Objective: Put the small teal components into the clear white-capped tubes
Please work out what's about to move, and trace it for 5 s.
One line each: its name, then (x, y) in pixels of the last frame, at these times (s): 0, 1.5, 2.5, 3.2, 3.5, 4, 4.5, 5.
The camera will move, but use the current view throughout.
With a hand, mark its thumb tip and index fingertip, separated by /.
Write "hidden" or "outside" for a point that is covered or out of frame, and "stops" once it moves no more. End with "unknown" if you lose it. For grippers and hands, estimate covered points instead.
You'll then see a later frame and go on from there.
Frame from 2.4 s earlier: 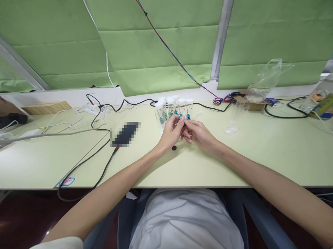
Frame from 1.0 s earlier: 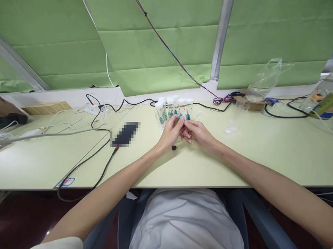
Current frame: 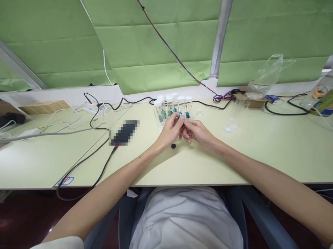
left hand: (187, 116)/(183, 122) (185, 113)/(187, 120) (185, 114)/(189, 118) (186, 113)/(190, 117) (186, 113)/(189, 117) (189, 116)/(189, 116) (188, 116)/(188, 118) (187, 114)/(186, 118)
right hand: (182, 118)/(185, 132) (181, 120)/(186, 131) (182, 118)/(186, 129) (183, 118)/(186, 128) (184, 116)/(186, 127) (186, 111)/(189, 126) (185, 114)/(186, 125) (183, 117)/(185, 124)

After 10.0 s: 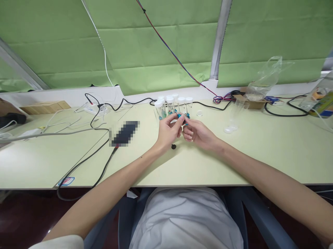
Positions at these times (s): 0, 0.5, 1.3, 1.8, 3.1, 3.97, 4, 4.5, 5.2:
right hand: (185, 116)/(184, 125) (184, 115)/(185, 127) (189, 111)/(188, 131) (185, 114)/(185, 127) stops

